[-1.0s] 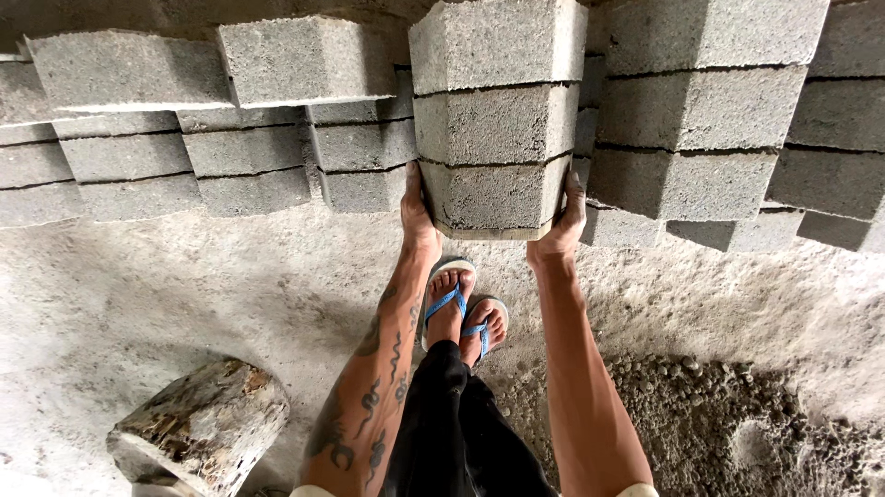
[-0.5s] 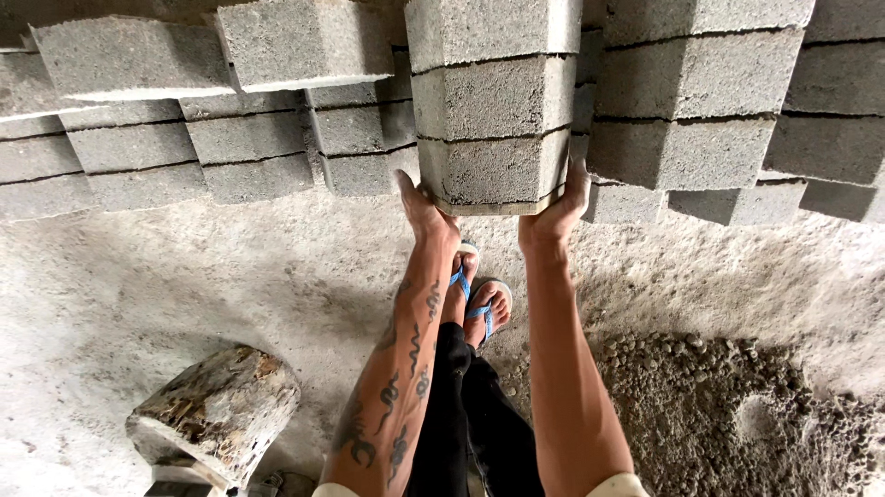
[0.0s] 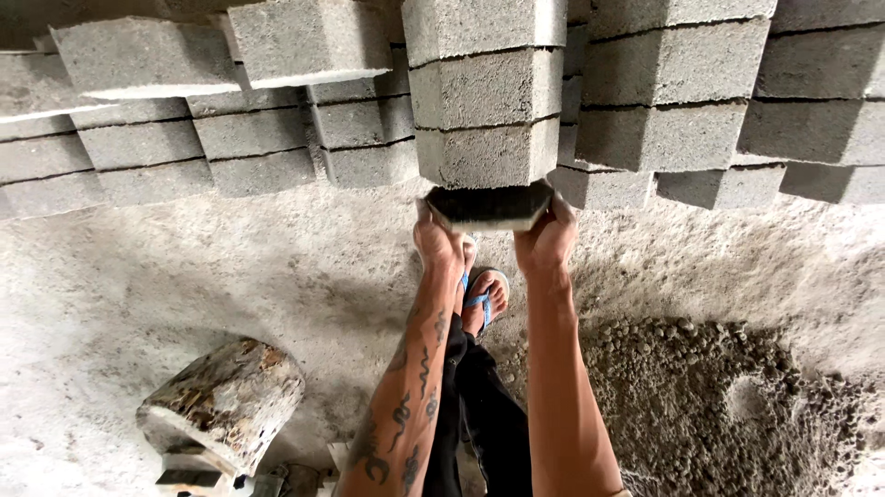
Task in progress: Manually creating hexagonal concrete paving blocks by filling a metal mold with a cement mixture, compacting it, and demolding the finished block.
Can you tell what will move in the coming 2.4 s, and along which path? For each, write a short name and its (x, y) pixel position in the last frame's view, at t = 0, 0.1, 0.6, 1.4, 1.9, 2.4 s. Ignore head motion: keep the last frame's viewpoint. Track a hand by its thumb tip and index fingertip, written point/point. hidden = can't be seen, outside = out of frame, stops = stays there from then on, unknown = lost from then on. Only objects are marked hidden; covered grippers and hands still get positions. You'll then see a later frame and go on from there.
dark hexagonal mold plate: (487, 207) (485, 235) (470, 387) outside outside outside
left hand: (421, 204)/(436, 200) (410, 233)/(424, 218) (393, 385)/(402, 359) outside outside outside
right hand: (554, 201)/(544, 195) (554, 231)/(539, 222) (546, 395)/(522, 394) outside outside outside

